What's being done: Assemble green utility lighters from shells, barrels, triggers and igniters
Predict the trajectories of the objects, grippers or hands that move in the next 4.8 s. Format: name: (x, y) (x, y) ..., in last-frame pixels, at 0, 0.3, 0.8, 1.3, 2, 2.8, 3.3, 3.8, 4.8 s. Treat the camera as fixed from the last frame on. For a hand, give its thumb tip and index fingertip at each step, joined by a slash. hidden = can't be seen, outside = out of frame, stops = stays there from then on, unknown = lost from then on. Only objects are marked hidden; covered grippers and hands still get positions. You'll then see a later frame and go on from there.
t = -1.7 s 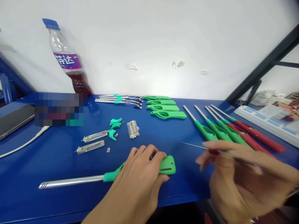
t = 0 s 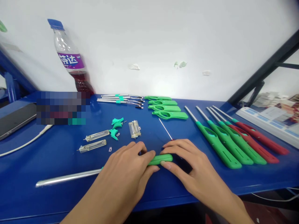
green utility lighter: (125, 167) (126, 165) (126, 164) (125, 162) (139, 163) (142, 163) (140, 164) (138, 158) (145, 157)
small screwdriver with red and clear handle: (174, 142) (174, 142) (173, 141) (165, 145) stops
left hand: (149, 162)/(155, 159) (126, 164)/(134, 157) (123, 163)/(127, 163) (124, 159)/(128, 158) (121, 165)/(141, 169) (149, 159)/(157, 164) (140, 162)/(150, 166) (140, 162)/(142, 155) (117, 159)/(141, 153)
right hand: (163, 161)/(160, 157) (164, 159)/(162, 158) (165, 160)/(163, 158) (165, 161)/(163, 156) (165, 174)/(160, 162) (170, 172)/(164, 164) (170, 172)/(164, 164) (178, 168)/(171, 161) (187, 171)/(177, 161)

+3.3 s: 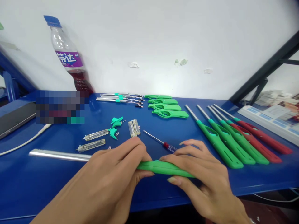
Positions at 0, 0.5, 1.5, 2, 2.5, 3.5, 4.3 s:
green utility lighter: (139, 165) (136, 159) (142, 158) (153, 143) (181, 141) (219, 137) (220, 129)
left hand: (139, 163)/(149, 166) (138, 162)/(141, 155) (116, 159)/(140, 153) (129, 146)/(149, 131) (115, 142)/(141, 138) (114, 142)/(140, 139) (118, 143)/(140, 140)
right hand: (170, 172)/(164, 165) (178, 169)/(171, 161) (187, 172)/(177, 161) (193, 160)/(187, 150) unknown

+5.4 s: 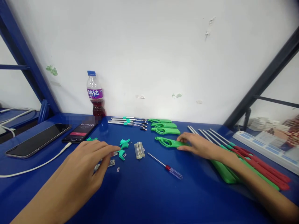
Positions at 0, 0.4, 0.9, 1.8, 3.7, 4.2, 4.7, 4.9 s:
green shell half, hollow inner side: (172, 144) (172, 161) (160, 184) (160, 184) (171, 188) (170, 188) (170, 190) (169, 190)
green shell half, smooth outer side: (172, 142) (173, 158) (168, 153) (175, 147) stops
metal barrel with teal collar and igniter wires: (126, 124) (126, 124) (126, 124) (125, 125) (129, 199) (129, 196) (126, 197) (126, 196)
left hand: (112, 153)/(120, 151) (105, 154)/(114, 150) (113, 151)/(119, 149) (128, 129)/(127, 123) unknown
right hand: (178, 147)/(178, 143) (181, 165)/(178, 158) (173, 160)/(172, 151) (185, 172)/(175, 164) (175, 189)/(168, 182) (182, 190)/(175, 189) (179, 194)/(173, 193) (177, 195)/(173, 194)

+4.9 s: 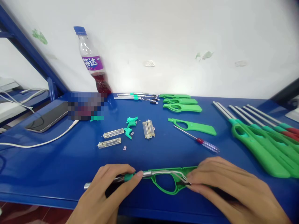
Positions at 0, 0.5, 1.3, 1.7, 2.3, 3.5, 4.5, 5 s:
teal plastic trigger: (128, 132) (128, 132) (128, 132) (128, 132) (128, 132) (147, 144) hidden hidden
left hand: (115, 187)/(139, 177) (121, 186)/(141, 171) (120, 186)/(141, 172) (129, 186)/(140, 173) (126, 178)/(134, 161) (149, 144)/(158, 141) unknown
right hand: (194, 184)/(189, 182) (192, 183)/(190, 180) (192, 184)/(185, 181) (195, 185)/(185, 182) (189, 181)/(188, 180) (191, 176)/(188, 177) stops

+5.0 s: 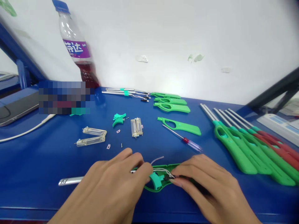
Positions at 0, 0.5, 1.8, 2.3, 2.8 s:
right hand: (176, 175)/(173, 179) (174, 176)/(173, 179) (174, 180)/(172, 179) (176, 179)/(173, 179) (175, 182)/(171, 183)

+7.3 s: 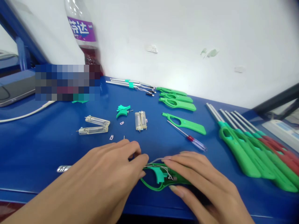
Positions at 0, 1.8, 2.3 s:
right hand: (172, 184)/(164, 165) (157, 133)/(148, 128) (141, 118)/(146, 114)

